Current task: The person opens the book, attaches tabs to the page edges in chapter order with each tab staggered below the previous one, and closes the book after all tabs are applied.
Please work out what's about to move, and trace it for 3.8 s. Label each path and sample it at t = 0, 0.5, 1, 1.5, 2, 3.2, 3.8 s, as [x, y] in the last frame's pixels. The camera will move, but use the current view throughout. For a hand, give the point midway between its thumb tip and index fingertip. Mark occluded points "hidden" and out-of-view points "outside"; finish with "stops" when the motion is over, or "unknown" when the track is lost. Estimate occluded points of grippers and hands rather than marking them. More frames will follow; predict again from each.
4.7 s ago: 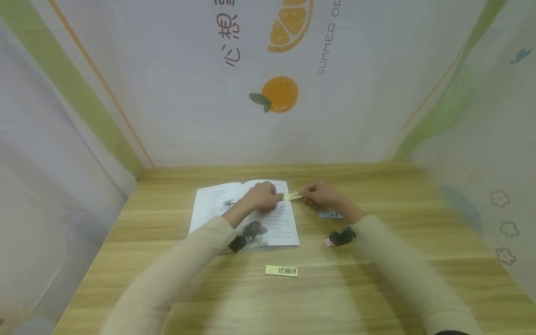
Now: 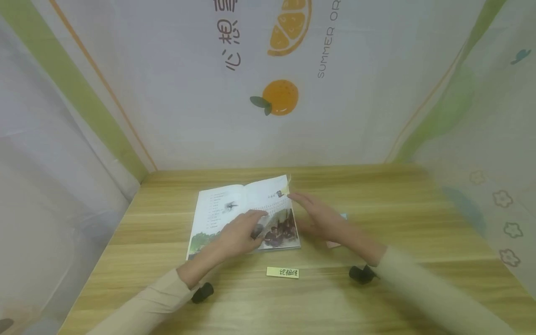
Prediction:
single yellow sticky tab: [287, 185] [239, 168] [216, 186] [193, 205] [189, 209] stops
left hand: [261, 226] [234, 205] [210, 201] [257, 232] unknown
right hand: [288, 210] [296, 224] [284, 233] [278, 240] [280, 244] [282, 241] [280, 234]

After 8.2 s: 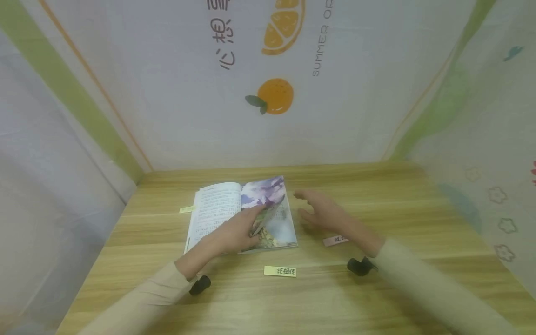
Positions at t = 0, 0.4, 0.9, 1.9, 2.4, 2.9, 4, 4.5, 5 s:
left hand: [259, 220] [234, 199] [207, 199] [244, 229] [261, 235] [265, 236] [227, 197] [206, 203] [222, 218]
right hand: [292, 205] [291, 224] [281, 230] [277, 241] [278, 235] [278, 234] [299, 215] [289, 224] [273, 239]

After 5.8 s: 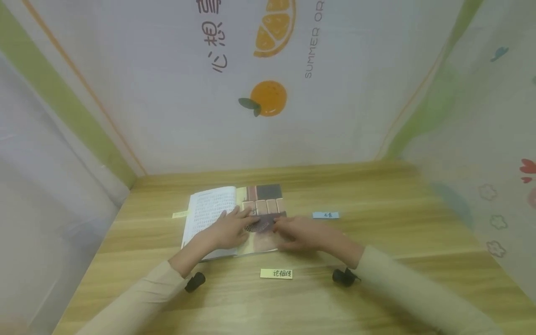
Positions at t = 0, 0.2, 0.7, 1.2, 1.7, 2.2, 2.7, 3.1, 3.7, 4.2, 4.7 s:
illustrated paperback book: [236, 221] [236, 220] [245, 217] stops
left hand: [248, 225] [249, 225] [258, 223] [269, 231] [269, 228] [253, 215] [217, 197] [212, 208] [249, 224] stops
right hand: [271, 241] [271, 241] [279, 237] [282, 227] [278, 224] [294, 200] [288, 218] [277, 234] stops

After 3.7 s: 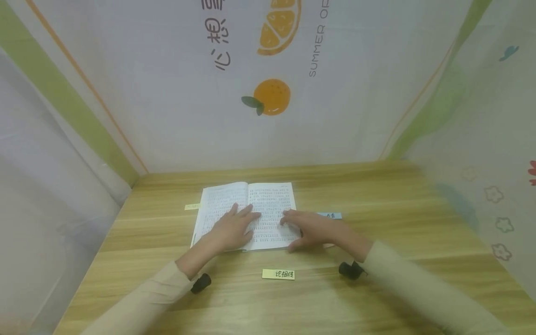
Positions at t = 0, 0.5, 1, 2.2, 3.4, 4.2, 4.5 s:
left hand: [251, 224] [250, 224] [252, 224] [260, 225] [229, 212] [246, 217] [249, 201]
right hand: [280, 239] [281, 238] [281, 236] [284, 209] [269, 240] [272, 244] [275, 244]

